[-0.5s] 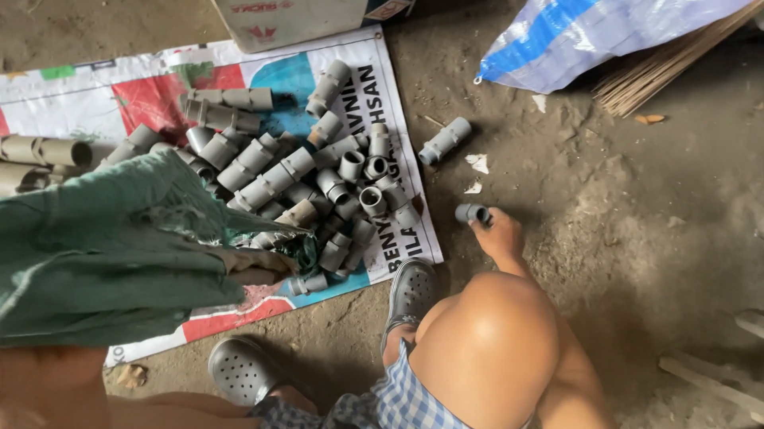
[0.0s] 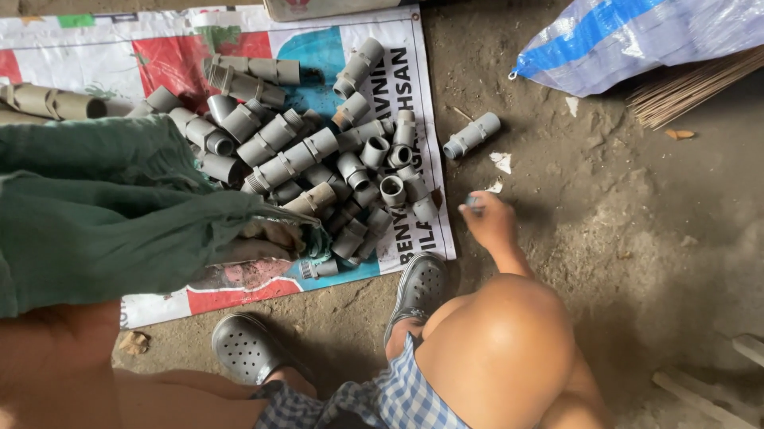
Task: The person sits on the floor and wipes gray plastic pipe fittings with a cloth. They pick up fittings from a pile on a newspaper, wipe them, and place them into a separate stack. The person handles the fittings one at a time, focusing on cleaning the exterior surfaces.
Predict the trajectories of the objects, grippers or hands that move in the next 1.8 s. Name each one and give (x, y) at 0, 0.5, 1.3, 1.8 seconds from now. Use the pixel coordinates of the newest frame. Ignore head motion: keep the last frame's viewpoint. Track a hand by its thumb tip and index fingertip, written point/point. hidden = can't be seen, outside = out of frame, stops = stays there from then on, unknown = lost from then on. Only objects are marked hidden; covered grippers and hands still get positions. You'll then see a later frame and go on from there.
green cloth: (119, 214) (151, 234) (210, 271) (265, 277)
gray pipe fitting: (393, 191) (392, 191) (356, 252) (288, 200)
right hand: (464, 206)/(472, 196) (394, 197)/(391, 189) (383, 254)/(391, 257) (364, 231)/(353, 177)

